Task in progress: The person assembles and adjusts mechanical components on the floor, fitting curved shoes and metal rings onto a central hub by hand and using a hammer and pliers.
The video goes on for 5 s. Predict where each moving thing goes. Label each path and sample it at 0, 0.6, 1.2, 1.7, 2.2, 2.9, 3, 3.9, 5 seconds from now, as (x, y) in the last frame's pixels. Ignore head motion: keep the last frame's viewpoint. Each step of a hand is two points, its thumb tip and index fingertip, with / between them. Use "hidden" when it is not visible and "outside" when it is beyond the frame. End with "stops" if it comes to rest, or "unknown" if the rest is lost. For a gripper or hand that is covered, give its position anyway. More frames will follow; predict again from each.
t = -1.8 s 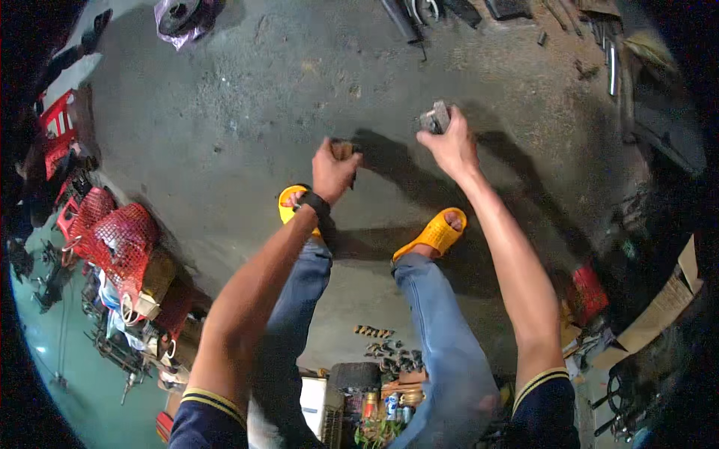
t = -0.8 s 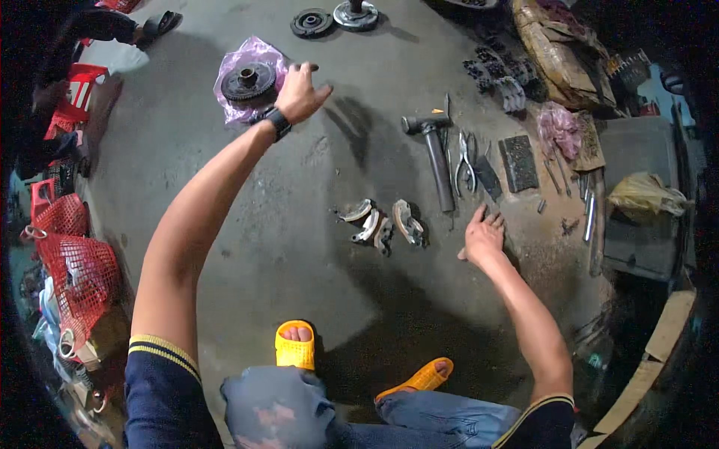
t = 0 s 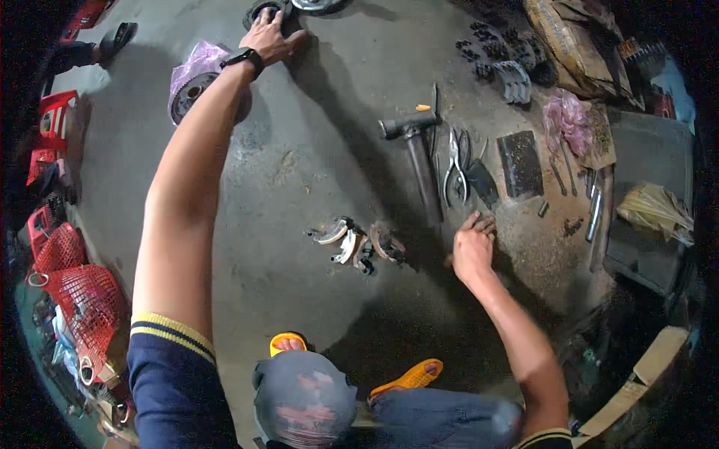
bunch of curved clutch shoes: (347, 244) (347, 244) (364, 194) (355, 191) stops
bunch of curved clutch shoes: (388, 242) (388, 242) (371, 157) (357, 141) stops
round black clutch hub plate: (267, 15) (283, 154) (295, 152) (289, 144) (329, 255) (371, 264) (376, 262) stops
black-handled prying tool: (481, 182) (481, 182) (481, 182) (481, 182) (477, 165) (421, 277) (407, 280) (385, 255) (404, 249)
left hand: (304, 32)/(282, 7) (315, 184)/(296, 146) (342, 201)/(346, 179) (285, 171)/(271, 121) (329, 275)/(308, 237) (378, 287)/(358, 244) (383, 285)/(362, 242) (375, 242)/(370, 229) (371, 251)/(374, 241)
right hand: (465, 238)/(481, 212) (442, 253)/(461, 222) (398, 175)/(416, 144) (487, 257)/(494, 240) (471, 176)/(486, 161) (413, 284)/(422, 255) (404, 281)/(405, 257) (398, 258)/(390, 248) (412, 252)/(412, 244)

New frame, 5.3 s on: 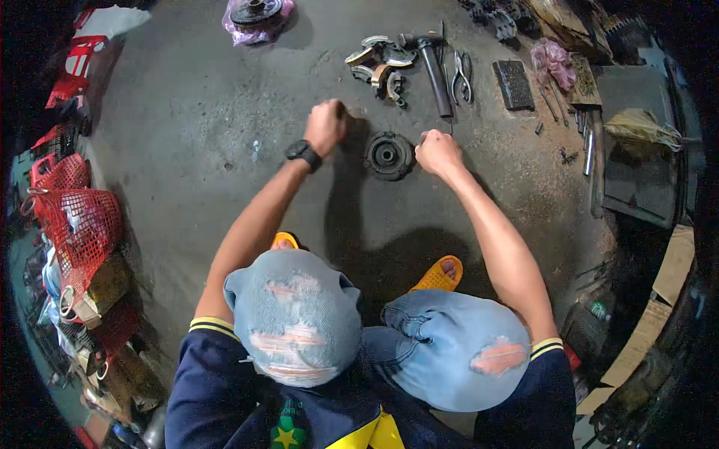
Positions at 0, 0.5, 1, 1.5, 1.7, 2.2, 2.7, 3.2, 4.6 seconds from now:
black-handled prying tool: (424, 137) (434, 152) (409, 150) (398, 133) (397, 127) (415, 154) (435, 141) (435, 141) (425, 147)
left hand: (342, 115)/(342, 106) (400, 174)/(393, 122) (391, 174)/(379, 124) (397, 140)/(387, 121) (400, 136)/(393, 123) (386, 138)/(389, 121) (390, 139)/(398, 130) (388, 142)/(397, 133) (400, 174)/(381, 121)
right hand: (427, 145)/(425, 143) (431, 152)/(434, 145) (413, 151)/(411, 139) (419, 145)/(411, 135) (421, 144)/(416, 141) (420, 138)/(417, 144) (433, 148)/(436, 147) (433, 147)/(435, 147) (432, 149)/(433, 137)

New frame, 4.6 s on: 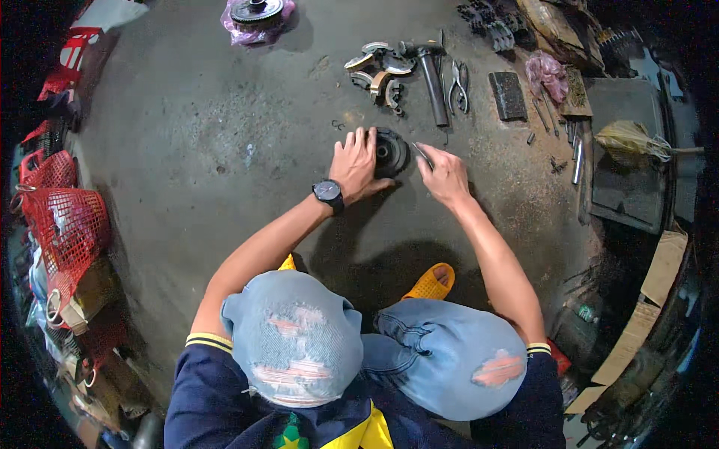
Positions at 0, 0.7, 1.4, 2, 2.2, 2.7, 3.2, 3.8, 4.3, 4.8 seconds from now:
black-handled prying tool: (425, 157) (394, 143) (397, 163) (455, 163) (473, 187) stops
steel hammer: (431, 74) (431, 74) (431, 74) (431, 74) (431, 74) (457, 83) (414, 168) (424, 170) (430, 180) (424, 170)
small metal circlip: hidden hidden hidden hidden (334, 107) (339, 128) (339, 128) (339, 128) hidden hidden
left hand: (390, 182)/(372, 128) (390, 161)/(373, 138) (387, 141)/(388, 128) (373, 144)/(381, 132) (329, 117)/(331, 108) (391, 187)/(378, 127) (400, 180)/(387, 121) (395, 183)/(383, 121) (342, 114)/(334, 110) (392, 190)/(382, 127)
right hand: (423, 156)/(424, 144) (410, 151)/(407, 144) (407, 144)/(406, 151) (442, 157)/(458, 151) (430, 109)/(450, 98) (440, 111)/(445, 110) (408, 181)/(417, 157) (419, 180)/(426, 160) (426, 184)/(432, 166) (420, 178)/(428, 156)

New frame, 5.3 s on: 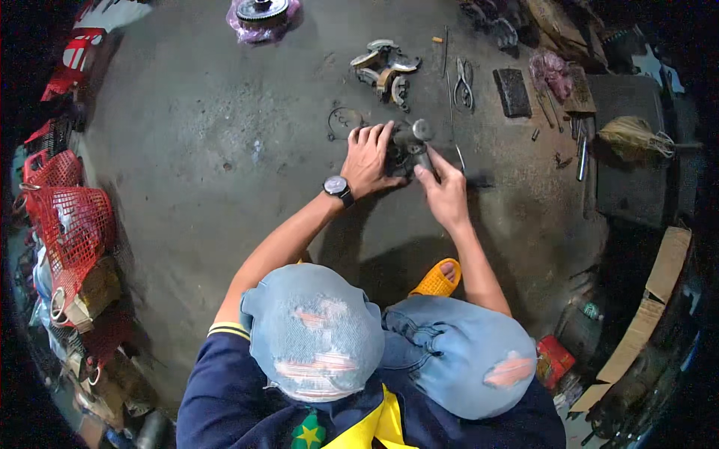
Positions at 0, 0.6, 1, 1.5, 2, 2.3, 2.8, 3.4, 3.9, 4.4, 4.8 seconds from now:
round black clutch hub plate: (398, 153) (392, 154) (396, 153) (402, 155) (409, 170) (405, 165) (401, 156) (399, 152) (392, 150) (397, 151) (410, 153)
steel hammer: (424, 158) (437, 169) (429, 162) (424, 162) (446, 167) (440, 168) (427, 161) (467, 158) (497, 158) stops
black ring with tabs: hidden hidden hidden hidden hidden hidden hidden hidden (375, 133) (322, 107) (317, 105)
left hand: (406, 180)/(392, 119) (343, 104)/(335, 98) (400, 180)/(391, 123) (408, 182)/(399, 124) (404, 200)/(391, 143) (412, 191)/(402, 131) (410, 181)/(399, 121) (404, 176)/(393, 115) (366, 134)/(381, 120) (357, 125)/(362, 109) (401, 160)/(390, 143)
right hand: (422, 169)/(429, 146) (434, 178)/(439, 158) (425, 174)/(434, 152) (422, 172)/(430, 152) (445, 174)/(450, 158) (434, 179)/(443, 159) (428, 173)/(433, 153) (464, 167)/(473, 150) (453, 145)/(462, 133) (413, 148)/(419, 149) (420, 158)/(428, 146)

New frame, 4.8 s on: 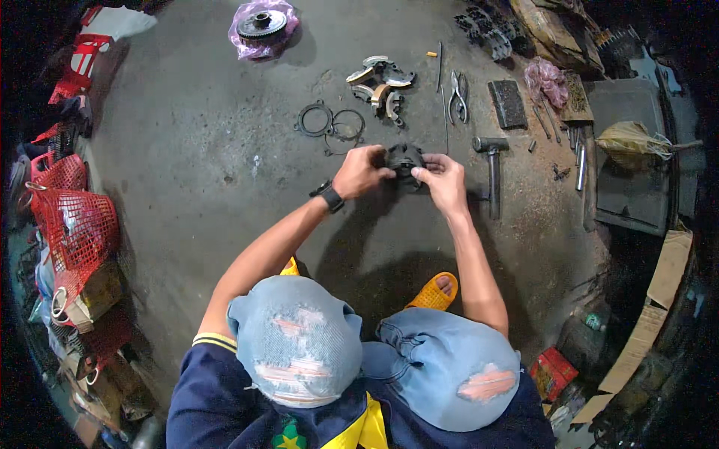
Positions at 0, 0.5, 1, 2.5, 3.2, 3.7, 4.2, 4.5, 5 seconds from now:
round black clutch hub plate: (404, 166) (400, 159) (391, 156) (388, 154) (385, 170) (379, 170) (385, 173) (381, 180) (381, 196)
dark ring of linked clutch shoes: (406, 164) (405, 162) (394, 159) (401, 146) (400, 171) (397, 171) (410, 168) (409, 173) (414, 185)
left hand: (396, 173)/(386, 156) (391, 159)/(375, 156) (381, 161)/(368, 160) (374, 175)/(359, 150) (397, 186)/(382, 155) (384, 200)/(372, 140) (363, 189)/(393, 142) (360, 189)/(395, 151) (363, 213)/(387, 160)
right hand: (416, 170)/(423, 159) (438, 157)/(452, 142) (400, 168)/(404, 173) (396, 145)/(409, 147) (412, 176)/(414, 172) (415, 179)/(415, 177) (436, 172)/(427, 167) (420, 166)/(418, 155) (420, 174)/(417, 162)

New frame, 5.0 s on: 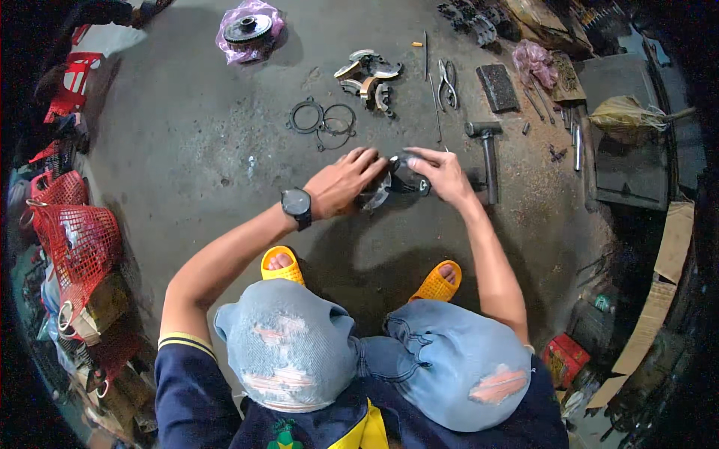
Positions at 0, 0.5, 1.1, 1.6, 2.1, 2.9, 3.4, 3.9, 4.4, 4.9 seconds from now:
round black clutch hub plate: (375, 186) (375, 177) (372, 155) (361, 160) (383, 153) (388, 151) (367, 119) (378, 166) stops
silver pliers: (446, 84) (446, 84) (443, 84) (472, 93) (422, 144) (413, 134) (453, 126) (469, 82) stops
dark ring of linked clutch shoes: (409, 175) (410, 173) (393, 161) (385, 159) (406, 150) (410, 150) (424, 147) (425, 146) (424, 139) (406, 142)
left hand: (360, 206)/(380, 151) (354, 188)/(391, 145) (370, 183)/(369, 131) (365, 181)/(352, 135) (387, 176)/(370, 128) (391, 174)/(381, 123) (383, 118)/(370, 105) (367, 146)/(357, 146) (413, 136)/(411, 122) (403, 144)/(402, 135)
right hand: (413, 162)/(409, 152) (417, 162)/(417, 149) (442, 87)/(459, 86) (473, 117)/(468, 109) (430, 160)/(431, 159) (419, 161)/(426, 160) (460, 145)/(466, 140) (453, 156)/(440, 137) (456, 148)/(440, 134) (424, 141)/(428, 122)

